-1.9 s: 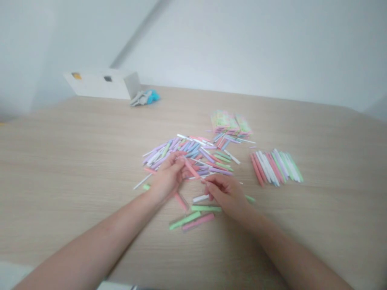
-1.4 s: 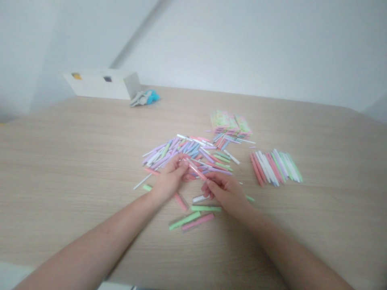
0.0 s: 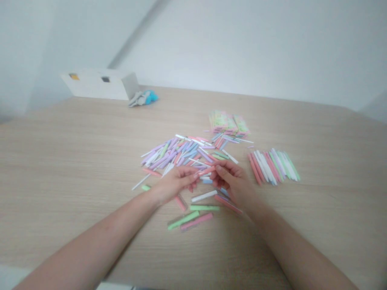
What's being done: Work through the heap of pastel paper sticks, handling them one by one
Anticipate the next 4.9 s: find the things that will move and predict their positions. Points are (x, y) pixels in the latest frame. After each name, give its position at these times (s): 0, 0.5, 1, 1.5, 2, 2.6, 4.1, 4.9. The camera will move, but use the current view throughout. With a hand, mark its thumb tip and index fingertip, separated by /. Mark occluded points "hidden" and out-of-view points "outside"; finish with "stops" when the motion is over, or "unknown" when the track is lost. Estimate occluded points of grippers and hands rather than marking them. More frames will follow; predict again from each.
pink pen barrel: (206, 171) (189, 156) (184, 155) (184, 154) (186, 155) (191, 160) (206, 176) (210, 180)
thin white pen refill: hidden hidden hidden hidden hidden (218, 175) (234, 168) (229, 169)
left hand: (200, 177)/(202, 177) (192, 163)/(193, 162) (190, 160)/(189, 160) (189, 161)/(190, 160) (190, 161)/(189, 160) (193, 163)/(193, 163) (201, 180)/(204, 179) (205, 186)/(207, 187)
right hand: (217, 167)/(213, 167) (221, 172)/(217, 172) (217, 176)/(211, 175) (200, 178)/(196, 178) (198, 175)/(197, 176) (212, 162)/(211, 155) (232, 162)/(226, 166) (226, 162)/(227, 172)

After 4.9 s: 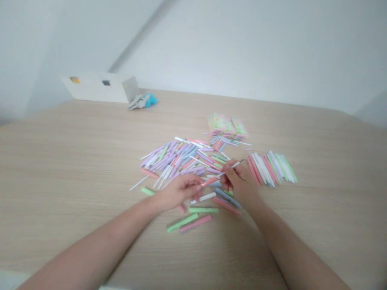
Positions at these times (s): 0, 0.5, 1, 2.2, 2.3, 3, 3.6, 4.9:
thin white pen refill: (227, 171) (222, 172) (225, 172) (227, 178) (217, 182) (231, 173) (230, 172) (243, 171)
left hand: (204, 188)/(206, 189) (205, 192)/(206, 197) (206, 191)/(206, 196) (204, 189)/(209, 186) (203, 189)/(209, 185) (202, 179)/(205, 174) (205, 181)/(204, 183) (197, 173)/(210, 188)
right hand: (224, 164)/(225, 174) (223, 163)/(225, 172) (225, 163)/(227, 173) (223, 166)/(221, 180) (210, 175)/(204, 181) (214, 172)/(212, 172) (215, 171)/(211, 175) (225, 166)/(219, 169)

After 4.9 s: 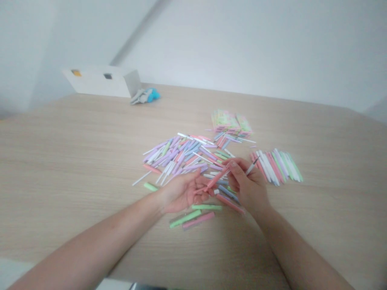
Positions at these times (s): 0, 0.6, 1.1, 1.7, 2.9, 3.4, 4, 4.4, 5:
pink pen barrel: (218, 177) (217, 174) (212, 173) (212, 171) (204, 176) (201, 174) (203, 181) stops
thin white pen refill: (250, 168) (248, 166) (239, 165) (235, 172) (226, 179) (231, 168) (227, 180) (247, 169) (228, 171)
left hand: (201, 170)/(215, 185) (204, 186)/(216, 182) (202, 180)/(212, 172) (200, 172)/(205, 173) (207, 181)/(215, 174) (205, 179)/(205, 184) (209, 186)/(209, 186) (208, 184)/(204, 189) (208, 184)/(207, 187)
right hand: (230, 163)/(223, 166) (229, 161)/(227, 167) (222, 166)/(223, 172) (223, 167)/(223, 171) (215, 171)/(212, 175) (217, 172)/(216, 171) (208, 181)/(204, 178) (241, 164)/(235, 176) (231, 165)/(220, 174)

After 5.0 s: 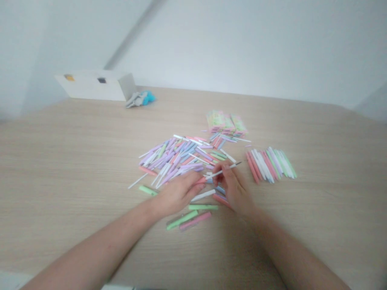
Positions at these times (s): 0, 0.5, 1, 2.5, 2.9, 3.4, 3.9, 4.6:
pink pen barrel: (199, 181) (199, 181) (197, 179) (188, 170) (188, 170) (188, 169) (188, 169) (189, 174)
thin white pen refill: (223, 171) (210, 177) (209, 174) (199, 159) (199, 159) (199, 158) (198, 159) (201, 165)
white pen barrel: (203, 195) (203, 195) (203, 195) (198, 196) (199, 191) (199, 192) (199, 188) (204, 187)
green pen barrel: (203, 207) (203, 207) (203, 207) (197, 206) (199, 198) stops
pink pen: (195, 221) (195, 221) (195, 221) (193, 221) (188, 219) stops
left hand: (203, 184)/(202, 187) (203, 183)/(203, 188) (201, 180)/(200, 186) (193, 170)/(197, 165) (194, 170)/(198, 165) (193, 170)/(197, 166) (192, 170)/(196, 165) (195, 173)/(199, 170)
right hand: (225, 164)/(214, 174) (212, 171)/(206, 171) (218, 169)/(219, 169) (209, 215)/(207, 219) (218, 202)/(212, 201) (217, 201)/(217, 201) (210, 193)/(209, 198) (215, 179)/(216, 181)

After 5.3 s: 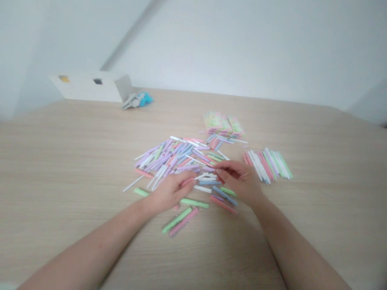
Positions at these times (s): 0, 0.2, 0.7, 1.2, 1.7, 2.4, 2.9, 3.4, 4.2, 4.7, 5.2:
pink pen barrel: (188, 182) (188, 182) (190, 183) (193, 186) (191, 183) (184, 173) (184, 173) (183, 173) (181, 169) (184, 175) (183, 174)
thin white pen refill: (202, 176) (202, 176) (203, 179) (203, 180) (202, 179) (194, 165) (194, 164) (193, 163) (191, 161) (196, 168) (194, 167)
pink pen front section: hidden hidden hidden hidden hidden hidden hidden (219, 154) (212, 167) (214, 165) (225, 160)
left hand: (195, 182)/(197, 186) (195, 182)/(197, 186) (196, 183)/(198, 188) (196, 188)/(202, 183) (196, 184)/(199, 186) (190, 172)/(192, 175) (189, 171)/(193, 172) (189, 171)/(192, 173) (186, 167)/(191, 167) (193, 173)/(194, 178) (189, 173)/(189, 178)
right hand: (217, 171)/(213, 168) (218, 171)/(214, 168) (214, 178)/(208, 175) (214, 178)/(207, 178) (211, 177)/(204, 173) (215, 159)/(211, 160) (206, 156)/(213, 163) (217, 156)/(217, 159) (214, 166)/(213, 167) (218, 164)/(217, 164) (229, 161)/(229, 160)

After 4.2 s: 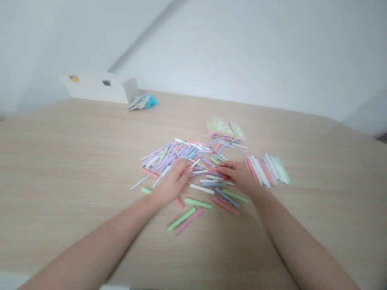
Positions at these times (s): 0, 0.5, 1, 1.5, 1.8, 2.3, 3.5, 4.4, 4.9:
pink pen barrel: (187, 170) (189, 176) (188, 175) (192, 179) (192, 181) (193, 182) (196, 185) stops
thin white pen refill: (196, 163) (200, 170) (198, 169) (204, 175) (205, 176) (206, 178) hidden hidden hidden
pink pen front section: (215, 169) (218, 167) (228, 163) (228, 168) (227, 169) (228, 170) (213, 181) (210, 183) (209, 184)
left hand: (192, 169)/(195, 169) (198, 175)/(198, 179) (193, 175)/(192, 180) (198, 179)/(199, 183) (199, 181)/(201, 185) (199, 181)/(201, 186) (201, 188)/(208, 180) stops
right hand: (218, 169)/(216, 170) (221, 166)/(220, 167) (232, 164)/(232, 164) (232, 167)/(231, 166) (232, 169)/(231, 167) (233, 169)/(232, 168) (215, 184)/(213, 182) (211, 185)/(210, 181) (213, 181)/(217, 196)

